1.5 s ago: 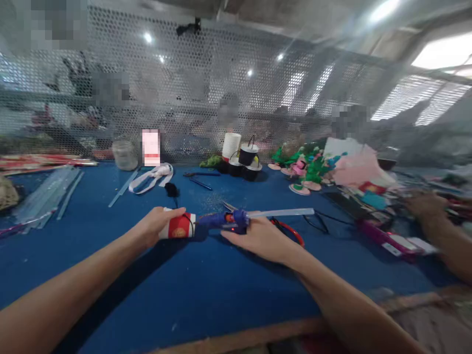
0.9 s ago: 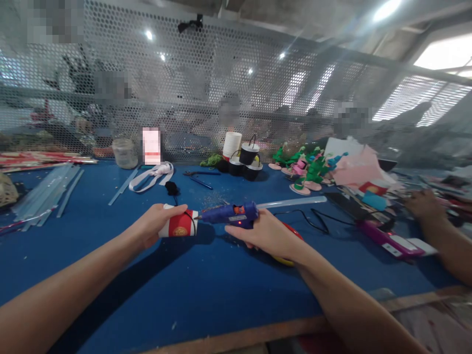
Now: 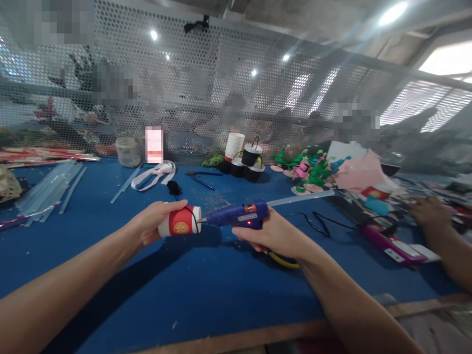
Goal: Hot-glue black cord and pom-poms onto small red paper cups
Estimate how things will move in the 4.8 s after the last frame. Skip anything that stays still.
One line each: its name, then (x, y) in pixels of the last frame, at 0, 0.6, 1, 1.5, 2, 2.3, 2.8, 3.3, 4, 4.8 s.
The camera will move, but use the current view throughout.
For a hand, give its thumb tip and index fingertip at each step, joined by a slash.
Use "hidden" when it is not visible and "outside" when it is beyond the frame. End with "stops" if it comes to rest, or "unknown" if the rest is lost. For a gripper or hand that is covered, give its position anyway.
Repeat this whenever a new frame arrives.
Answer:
red and white paper cup: (181, 221) (183, 221) (190, 217) (191, 215) (190, 217) (188, 217) (189, 217) (188, 213) stops
blue hot glue gun: (240, 214) (243, 212) (252, 203) (254, 205) (251, 204) (249, 208) (249, 208) (248, 203) (250, 197) (248, 196)
right hand: (231, 231)/(245, 239) (234, 228)/(247, 237) (242, 218)/(251, 229) (243, 221)/(257, 233) (238, 219)/(249, 232) (237, 224)/(248, 235) (239, 224)/(250, 235) (240, 219)/(249, 232) (241, 212)/(250, 225) (241, 209)/(249, 223)

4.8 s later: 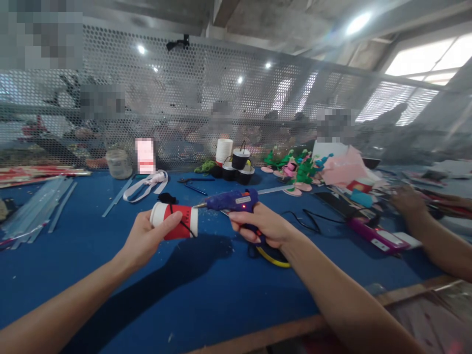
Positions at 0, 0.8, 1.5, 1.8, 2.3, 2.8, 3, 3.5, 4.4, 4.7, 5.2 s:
red and white paper cup: (176, 221) (176, 222) (175, 222) (177, 222) (177, 222) (179, 226) (179, 227) (180, 225) (181, 226) (183, 228) (175, 228)
blue hot glue gun: (234, 202) (234, 205) (229, 211) (233, 202) (232, 190) (226, 189) (226, 192) (226, 196) (235, 196) stops
black cord: (186, 225) (186, 224) (186, 223) (187, 226) (186, 225) (188, 229) (188, 230) (190, 229) (190, 230) (192, 233) (184, 219)
left hand: (184, 212)/(183, 221) (184, 211)/(183, 219) (183, 209)/(182, 219) (187, 215)/(185, 222) (185, 214)/(185, 222) (185, 218)/(182, 228) (186, 218)/(184, 228) (188, 218)/(184, 229) (189, 218)/(184, 227) (193, 220)/(183, 231) (194, 234)/(178, 244)
right hand: (228, 215)/(237, 228) (227, 219)/(236, 231) (224, 225)/(235, 238) (226, 216)/(235, 229) (228, 196)/(232, 204) (224, 188)/(230, 200) (223, 193)/(229, 201) (227, 200)/(230, 198) (265, 212)/(260, 213) (226, 205)/(227, 207) (186, 226)/(189, 233)

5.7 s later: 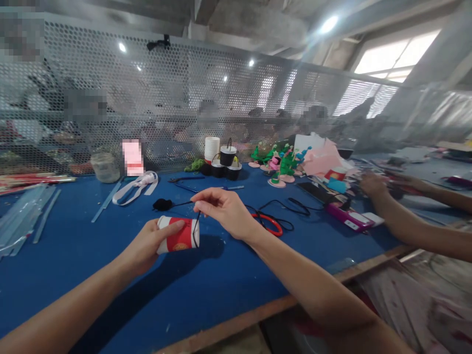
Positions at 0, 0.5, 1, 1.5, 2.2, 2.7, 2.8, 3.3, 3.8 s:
left hand: (189, 222)/(186, 229) (190, 224)/(186, 233) (192, 225)/(187, 234) (192, 225)/(187, 235) (191, 225)/(187, 234) (191, 226)/(188, 231) (191, 225)/(189, 228) (180, 217)/(185, 218) (183, 218)/(185, 221)
right hand: (197, 203)/(192, 200) (195, 202)/(190, 200) (197, 202)/(192, 200) (197, 206)/(192, 203) (197, 205)/(193, 203) (195, 211)/(190, 211) stops

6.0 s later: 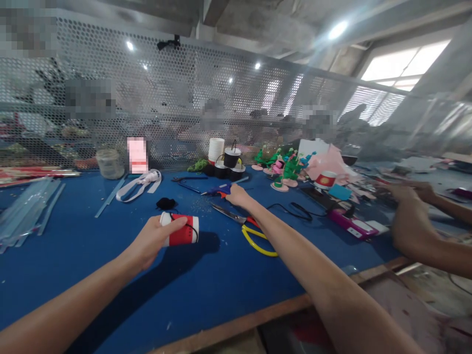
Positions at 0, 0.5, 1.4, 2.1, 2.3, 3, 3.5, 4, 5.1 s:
blue hot glue gun: (223, 191) (229, 195) (229, 208) (231, 208) (231, 205) (234, 205) (236, 201) (235, 198) (236, 204)
black cord: (193, 229) (190, 223) (188, 220) (188, 221) (189, 221) (189, 222) (190, 225) (190, 223) (189, 220)
left hand: (190, 218)/(189, 226) (184, 211)/(184, 218) (182, 208)/(182, 216) (184, 209)/(185, 216) (185, 211)/(185, 216) (185, 213)/(183, 219) (189, 216)/(188, 220) (185, 211)/(184, 216) (181, 208)/(188, 211)
right hand: (222, 195)/(223, 190) (225, 209)/(224, 209) (226, 222)/(235, 230) (226, 222)/(236, 230) (226, 218)/(236, 226) (228, 219)/(240, 228) (229, 215)/(241, 224) (227, 214)/(232, 221) (227, 221)/(236, 227)

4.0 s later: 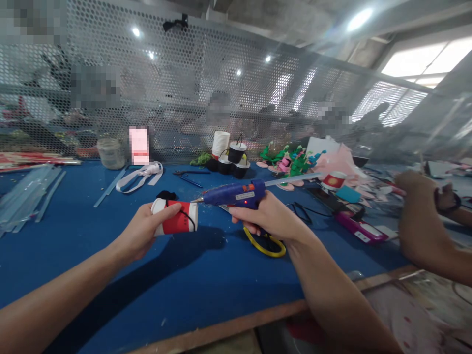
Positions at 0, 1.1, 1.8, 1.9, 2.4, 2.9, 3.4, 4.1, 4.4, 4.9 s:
blue hot glue gun: (239, 194) (239, 200) (236, 199) (238, 195) (238, 192) (238, 194) (237, 200) (240, 192) (235, 184) (223, 187)
right hand: (229, 210)/(234, 217) (229, 217)/(238, 224) (228, 214)/(235, 222) (229, 213)/(234, 219) (229, 207)/(236, 218) (229, 211)/(233, 218) (229, 217)/(237, 224) (231, 209)/(238, 219) (229, 199)/(236, 205) (221, 187)/(227, 196)

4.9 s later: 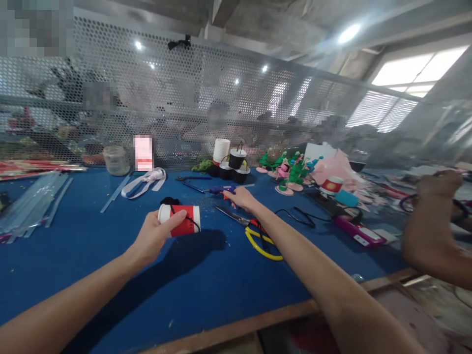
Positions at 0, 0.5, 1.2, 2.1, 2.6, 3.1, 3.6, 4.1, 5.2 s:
red and white paper cup: (181, 219) (182, 226) (189, 230) (192, 235) (192, 233) (192, 233) (189, 233) (184, 231) (184, 231)
black cord: (192, 221) (182, 215) (209, 215) (206, 219) (210, 217) (211, 217) (203, 222) (199, 221) (199, 224)
left hand: (190, 211)/(190, 216) (196, 227)/(188, 233) (200, 221)/(196, 227) (203, 227)/(198, 234) (202, 225)/(198, 229) (203, 225)/(200, 227) (192, 216)/(196, 220) (187, 214)/(192, 219) (190, 214)/(191, 222)
right hand: (223, 193)/(229, 201) (179, 225)/(187, 221) (206, 200)/(203, 197) (200, 202)/(197, 199) (205, 200)/(203, 198) (207, 199)/(205, 197) (206, 205)/(203, 207) (204, 226)/(201, 228) (204, 227)/(203, 234)

